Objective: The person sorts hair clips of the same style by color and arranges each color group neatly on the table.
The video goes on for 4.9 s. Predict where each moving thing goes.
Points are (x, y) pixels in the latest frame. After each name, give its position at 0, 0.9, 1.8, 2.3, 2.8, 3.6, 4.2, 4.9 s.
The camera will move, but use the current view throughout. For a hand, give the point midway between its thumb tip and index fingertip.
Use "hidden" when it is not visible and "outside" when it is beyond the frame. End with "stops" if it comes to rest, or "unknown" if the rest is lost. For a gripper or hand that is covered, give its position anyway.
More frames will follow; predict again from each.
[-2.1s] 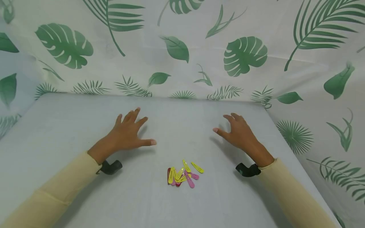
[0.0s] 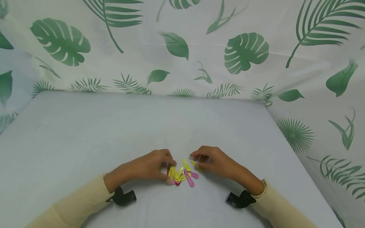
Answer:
yellow hair clip: (171, 174) (171, 174) (173, 161) (167, 150) (167, 142) (170, 131) stops
yellow hair clip: (196, 165) (198, 165) (199, 162) (199, 159) (197, 153) (192, 141) (186, 136) (179, 131)
left hand: (180, 174) (179, 171) (178, 156) (175, 146) (176, 137) (176, 127) (178, 126) (179, 129)
right hand: (199, 161) (199, 164) (200, 158) (200, 155) (200, 148) (196, 137) (191, 131) (183, 126)

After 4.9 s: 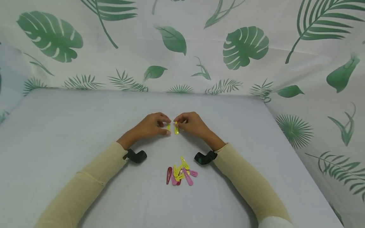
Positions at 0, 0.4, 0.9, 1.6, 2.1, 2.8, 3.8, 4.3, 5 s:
yellow hair clip: (185, 163) (185, 163) (185, 163) (185, 163) (185, 163) (185, 163) (187, 153) (188, 150) (187, 142)
right hand: (182, 123) (181, 123) (185, 123) (191, 139) (191, 152) (189, 158) (192, 151) (193, 146) (192, 137)

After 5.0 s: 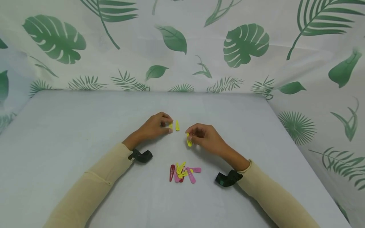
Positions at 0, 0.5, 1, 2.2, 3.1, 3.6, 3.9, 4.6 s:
yellow hair clip: (189, 140) (190, 130) (185, 127) stops
right hand: (194, 136) (196, 126) (192, 122) (189, 122) (193, 126) (191, 141) (189, 150) (184, 158)

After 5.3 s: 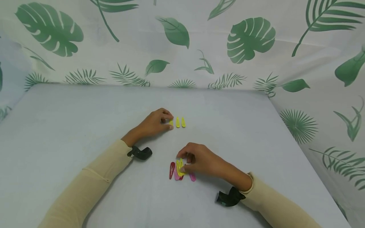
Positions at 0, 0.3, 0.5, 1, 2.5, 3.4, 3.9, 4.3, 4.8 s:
yellow hair clip: (181, 165) (180, 165) (181, 165) (183, 159) (195, 128) (190, 123) stops
right hand: (185, 164) (186, 164) (187, 163) (188, 155) (199, 124) (196, 119) (195, 119) (195, 117) (193, 124)

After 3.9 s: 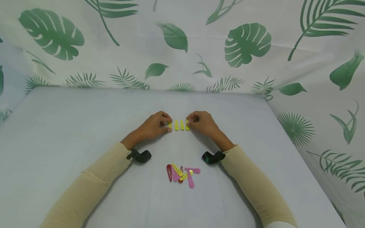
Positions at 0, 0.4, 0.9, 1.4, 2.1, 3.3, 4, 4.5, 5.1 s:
yellow hair clip: (177, 170) (177, 170) (177, 170) (177, 170) (177, 170) (178, 170) (179, 165) (180, 163) (182, 156)
right hand: (194, 121) (194, 119) (191, 126) (185, 145) (180, 163) (180, 167) (182, 162) (183, 157) (186, 152)

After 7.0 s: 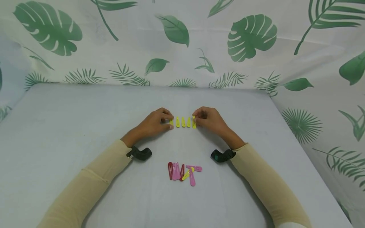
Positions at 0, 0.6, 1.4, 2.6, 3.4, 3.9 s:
right hand: (200, 118) (200, 118) (202, 120) (192, 153) (190, 173) (190, 174)

